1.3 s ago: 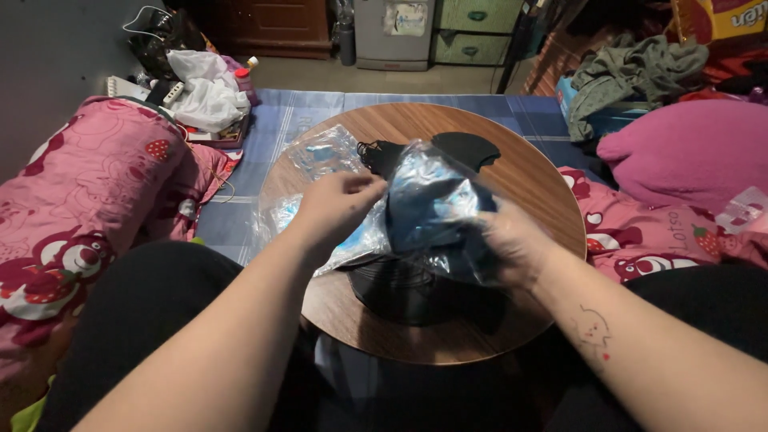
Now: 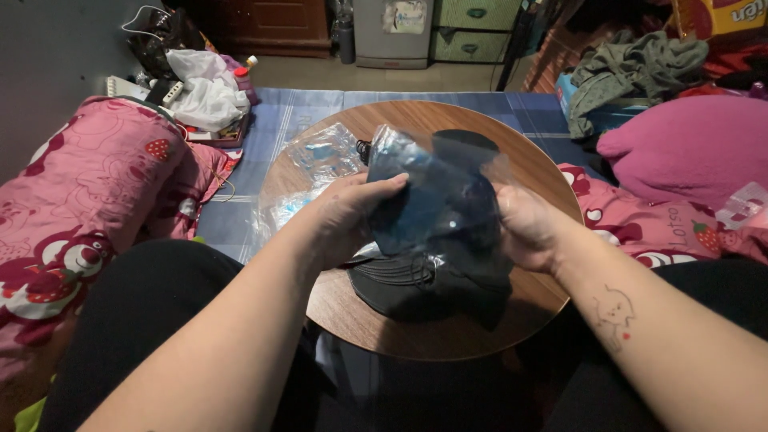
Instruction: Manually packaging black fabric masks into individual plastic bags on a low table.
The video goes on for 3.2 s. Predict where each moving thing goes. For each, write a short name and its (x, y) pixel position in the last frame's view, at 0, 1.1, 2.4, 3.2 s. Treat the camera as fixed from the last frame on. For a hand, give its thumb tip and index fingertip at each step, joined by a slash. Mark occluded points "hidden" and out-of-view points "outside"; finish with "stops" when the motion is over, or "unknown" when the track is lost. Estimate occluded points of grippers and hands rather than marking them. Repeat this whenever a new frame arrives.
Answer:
clear plastic bag with black masks inside: (434, 202) (423, 201) (443, 180) (438, 197)
left hand: (411, 178)/(412, 186) (408, 177)/(397, 187) (424, 175)/(425, 180) (380, 144)/(379, 150)
right hand: (457, 207)/(458, 202) (473, 201)/(467, 199) (462, 189)/(470, 186) (462, 193)/(461, 193)

